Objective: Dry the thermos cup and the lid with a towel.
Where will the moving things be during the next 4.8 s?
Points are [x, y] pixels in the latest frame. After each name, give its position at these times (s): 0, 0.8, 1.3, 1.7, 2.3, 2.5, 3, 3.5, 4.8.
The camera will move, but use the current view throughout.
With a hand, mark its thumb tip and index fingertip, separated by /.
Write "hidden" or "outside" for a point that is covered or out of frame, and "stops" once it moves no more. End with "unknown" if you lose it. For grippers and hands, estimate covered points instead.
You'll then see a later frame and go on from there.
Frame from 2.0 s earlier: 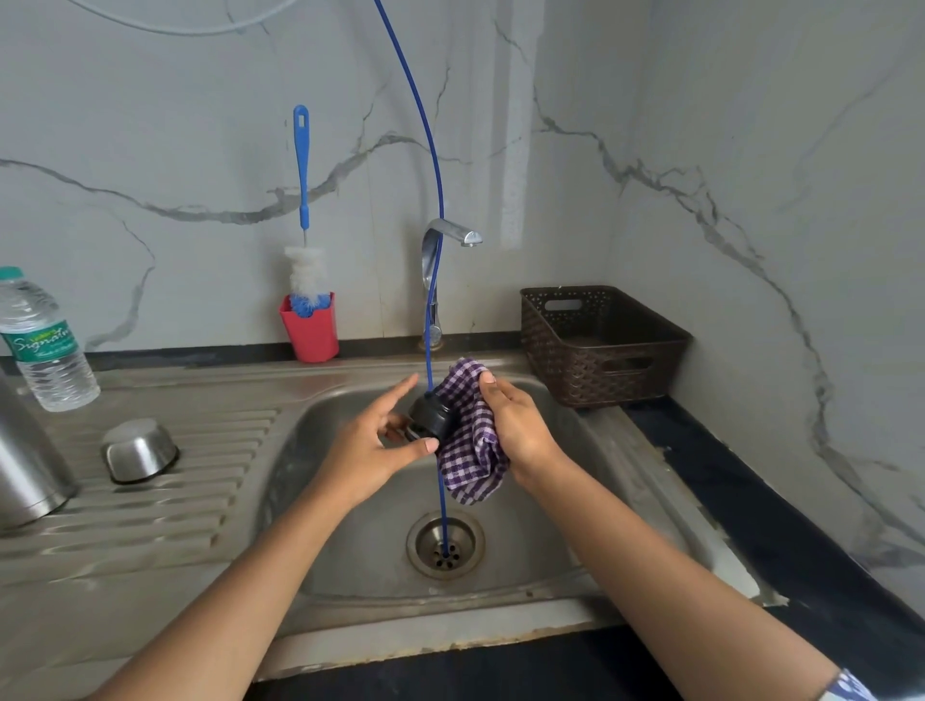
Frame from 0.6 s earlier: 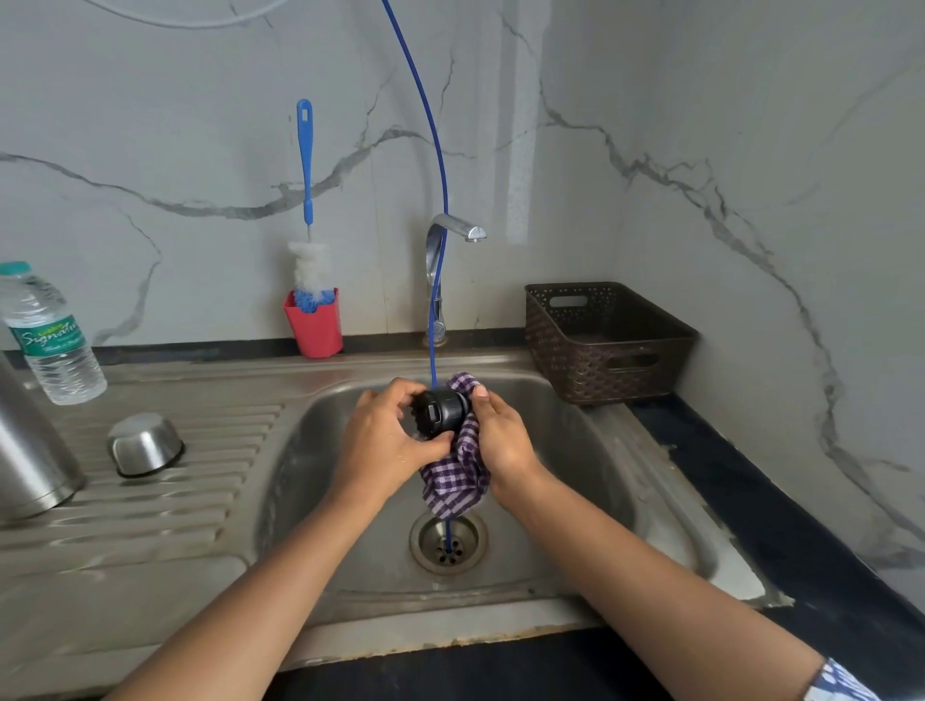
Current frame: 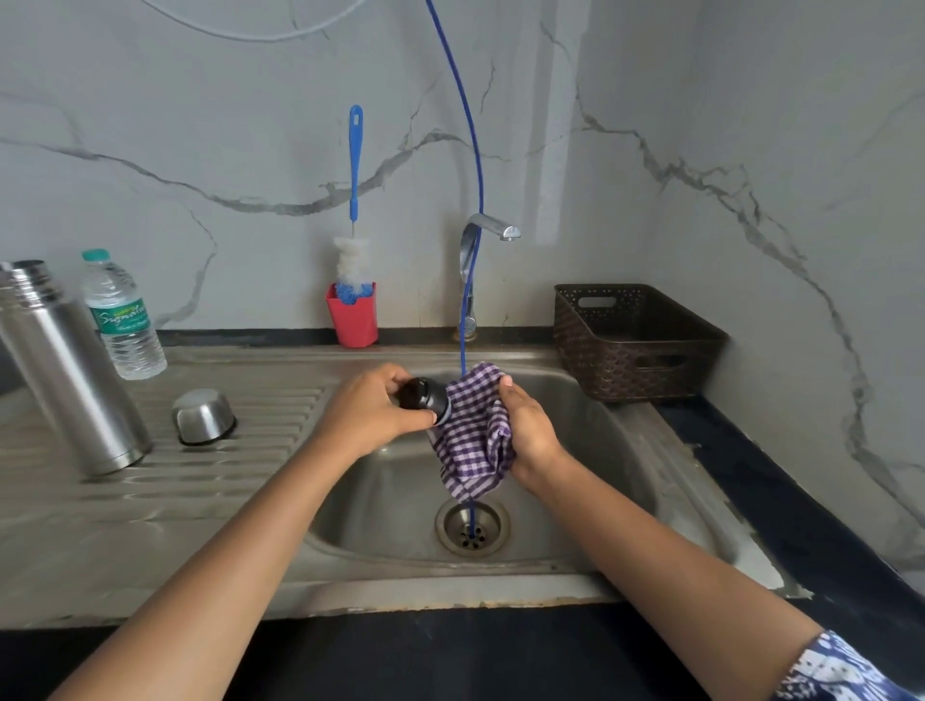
black thermos stopper lid: [423, 399] [189, 453] [185, 455] stops
purple checkered towel: [473, 431] [408, 432] [412, 425] [468, 385] [467, 395] [453, 412] [462, 428] [456, 411] [658, 273]
left hand: [433, 417]/[420, 386] [200, 462]/[177, 454] [270, 399]/[235, 367] [412, 378]/[454, 401] [439, 385]/[460, 384] [449, 395]/[458, 393] [444, 401]/[449, 409] [448, 373]/[476, 391] [597, 326]/[597, 313]
right hand: [501, 383]/[477, 386] [436, 379]/[410, 394] [423, 392]/[406, 394] [493, 360]/[478, 358] [489, 384]/[489, 387] [477, 386]/[496, 389] [478, 421]/[473, 420] [453, 401]/[449, 396] [673, 241]/[681, 240]

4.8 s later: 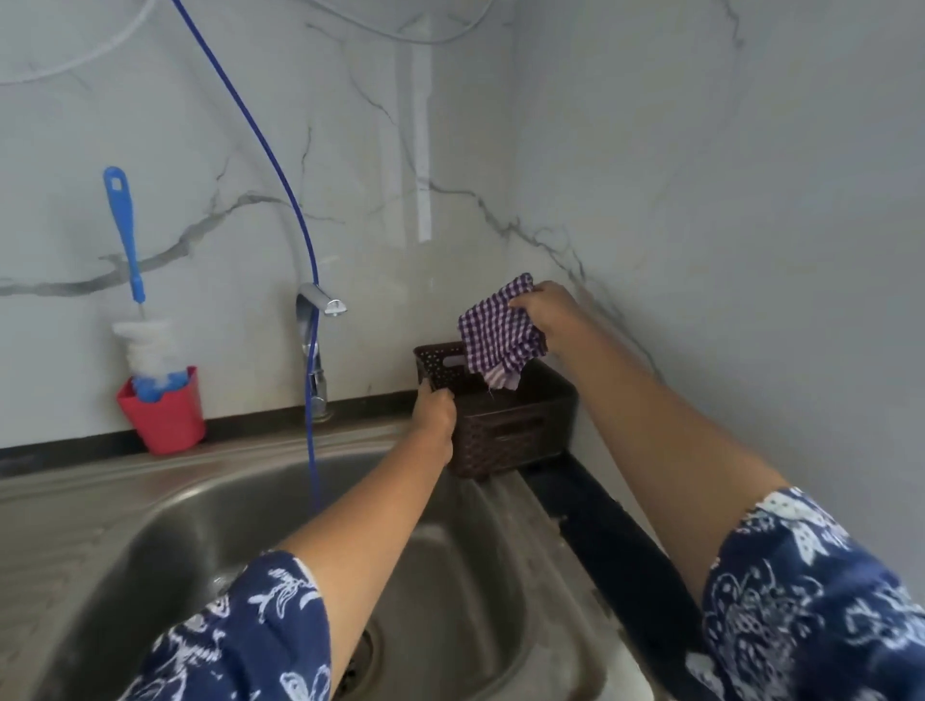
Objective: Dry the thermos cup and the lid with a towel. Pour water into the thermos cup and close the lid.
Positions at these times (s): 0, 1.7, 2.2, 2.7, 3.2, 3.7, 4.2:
clear plastic water bottle with teal label: outside outside outside outside outside [143, 509] [243, 473]
teal bottle cap: outside outside outside outside outside [128, 376] [228, 364]
left hand: [451, 395]/[452, 378] outside outside outside outside outside [288, 590]/[278, 534]
right hand: [509, 302]/[519, 299] outside outside outside outside [72, 532]/[123, 470] [175, 485]/[218, 444]

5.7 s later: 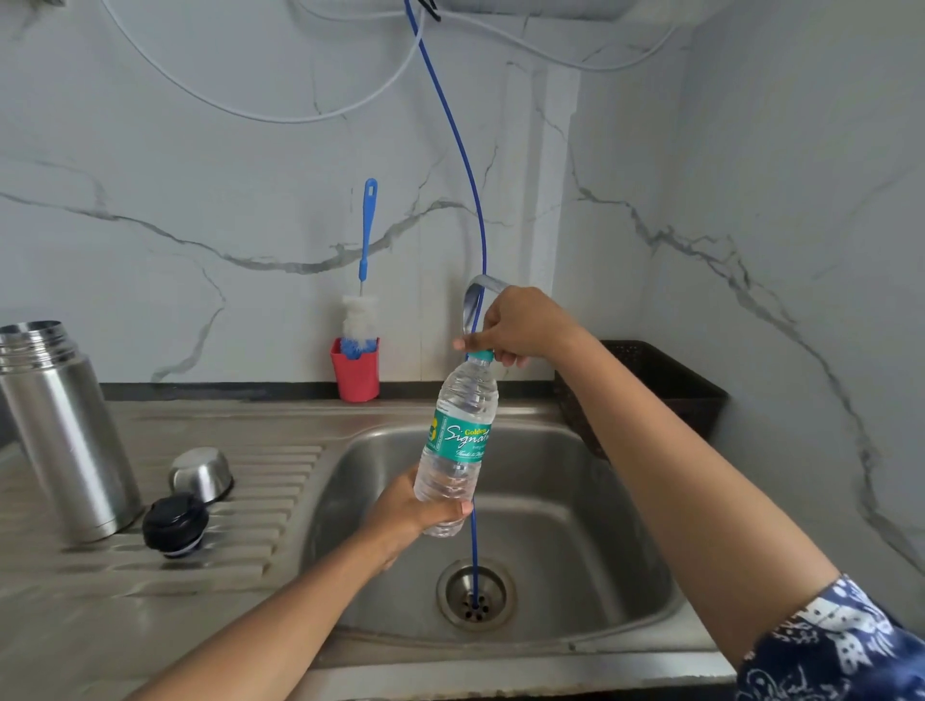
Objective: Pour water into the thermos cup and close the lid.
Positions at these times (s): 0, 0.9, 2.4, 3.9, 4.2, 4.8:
clear plastic water bottle with teal label: [458, 439] [420, 410] [104, 468] [207, 411] [256, 394] [517, 402]
teal bottle cap: [481, 354] [439, 290] [171, 635] stops
stainless steel thermos flask: [68, 434] [68, 434] [68, 434] [67, 435] [69, 384] [410, 460]
left hand: [473, 513]/[466, 479] [448, 488]/[439, 450] [153, 569]/[170, 499] [111, 410]/[64, 398] [118, 365]/[68, 342] [449, 458]/[417, 414]
right hand: [452, 339]/[490, 350] [447, 301]/[427, 285] [154, 404]/[174, 376] [180, 381]/[207, 334] [238, 366]/[257, 324] [473, 383]/[489, 328]

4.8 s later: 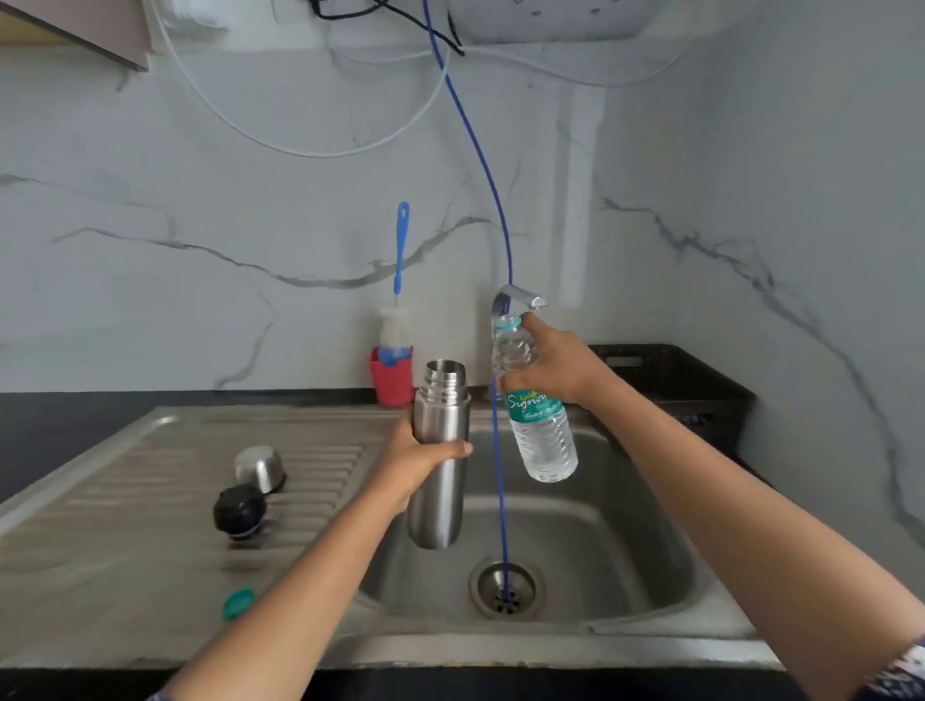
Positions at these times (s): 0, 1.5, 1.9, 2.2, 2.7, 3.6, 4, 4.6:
clear plastic water bottle with teal label: [533, 400] [576, 397] [575, 397] [573, 394] [569, 390] [562, 378] [559, 374] [553, 367]
stainless steel thermos flask: [439, 455] [453, 495] stops
left hand: [474, 454]/[446, 414] [492, 492]/[466, 449] stops
right hand: [495, 384]/[510, 334] [537, 405]/[489, 375] [536, 404]/[487, 376] [534, 400]/[485, 376] [528, 394]/[480, 376] [521, 391]/[477, 375] [516, 386]/[472, 374] [515, 394]/[468, 375]

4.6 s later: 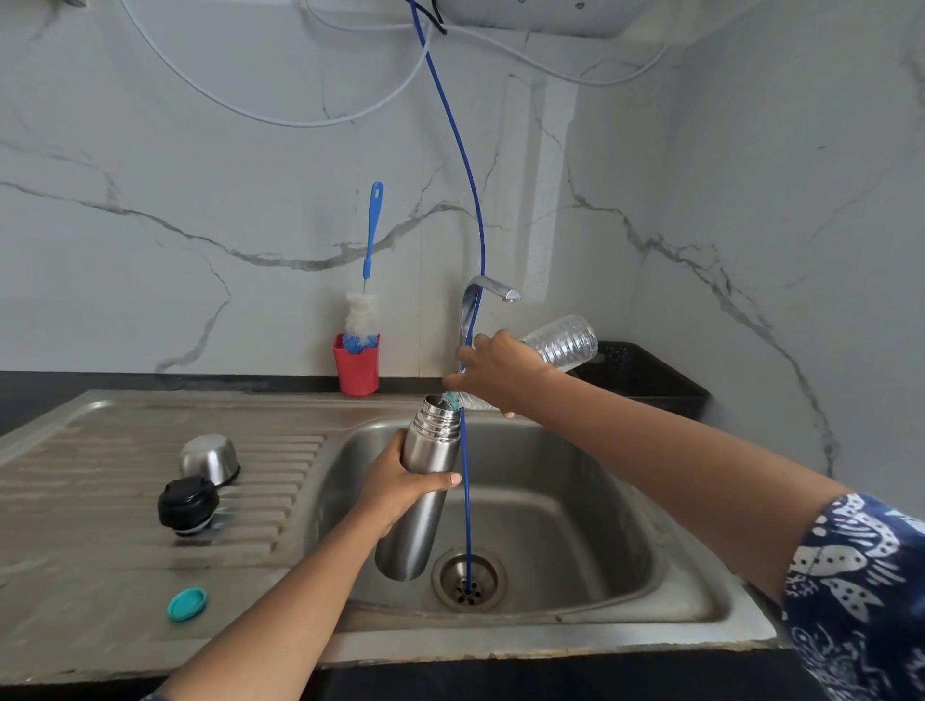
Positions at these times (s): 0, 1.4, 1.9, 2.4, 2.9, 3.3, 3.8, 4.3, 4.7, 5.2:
clear plastic water bottle with teal label: [529, 361] [496, 338] [490, 339] [485, 336] [469, 313] [461, 313] [454, 326] [488, 340] [489, 390] [410, 383]
stainless steel thermos flask: [421, 489] [420, 488] [422, 489] [422, 489] [420, 488] [421, 488] [421, 487] [419, 482] [408, 455] [264, 376]
left hand: [460, 483]/[433, 443] [459, 480]/[432, 440] [462, 482]/[435, 441] [462, 483]/[436, 441] [458, 478]/[432, 438] [459, 480]/[432, 438] [456, 477]/[430, 437] [454, 474]/[429, 433] [444, 441]/[415, 404] [306, 354]/[271, 320]
right hand: [491, 386]/[443, 366] [467, 377]/[427, 366] [490, 396]/[429, 353] [482, 376]/[441, 368] [473, 348]/[431, 342] [462, 349]/[423, 344] [452, 355]/[418, 355] [469, 385]/[435, 338] [442, 379]/[469, 337] [380, 352]/[403, 336]

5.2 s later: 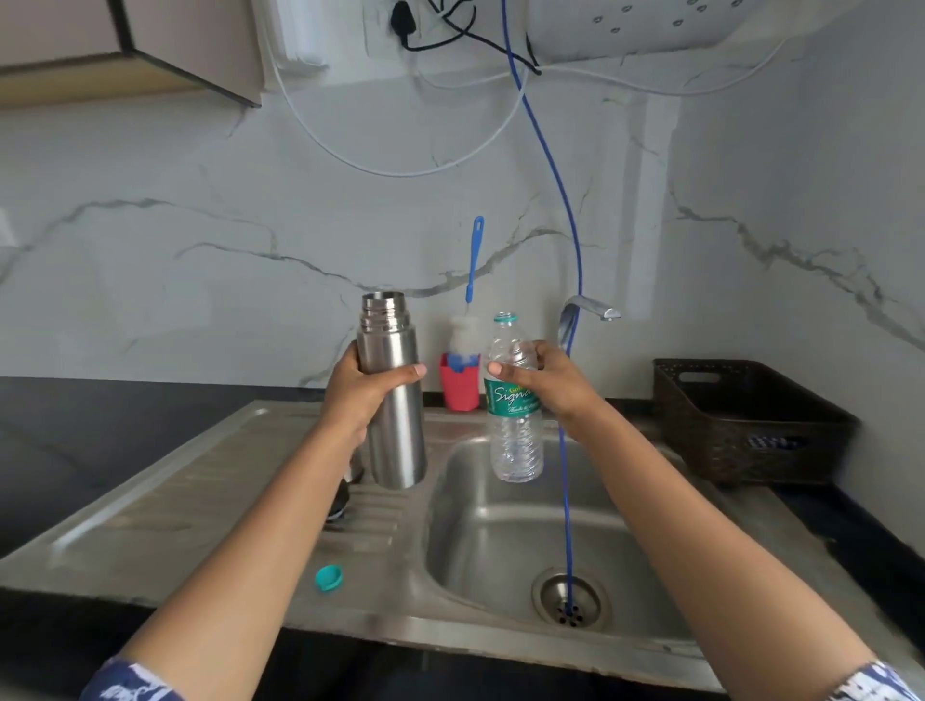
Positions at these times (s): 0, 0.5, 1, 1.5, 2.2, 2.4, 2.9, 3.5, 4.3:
clear plastic water bottle with teal label: [513, 399] [432, 434] [415, 446] [405, 450] [397, 438] [391, 439] [358, 426] [302, 429] [355, 452]
teal bottle cap: [330, 578] [330, 578] [330, 578] [330, 578] [330, 578] [330, 578] [330, 578] [330, 578] [404, 376]
stainless steel thermos flask: [392, 390] [239, 416] [225, 444] [221, 442] [217, 444] [208, 443] stops
left hand: [423, 371]/[395, 343] [280, 394]/[242, 368] [264, 421]/[230, 398] [257, 425]/[222, 398] [250, 419]/[206, 392] [207, 405]/[139, 374] [369, 503]/[351, 450] [316, 501]/[300, 460] [339, 528]/[337, 476]
right hand: [486, 371]/[506, 356] [399, 416]/[414, 394] [378, 422]/[402, 399] [372, 433]/[395, 405] [364, 414]/[385, 391] [370, 413]/[378, 400] [341, 395]/[356, 384] [343, 578]/[307, 554] [411, 385]/[411, 377]

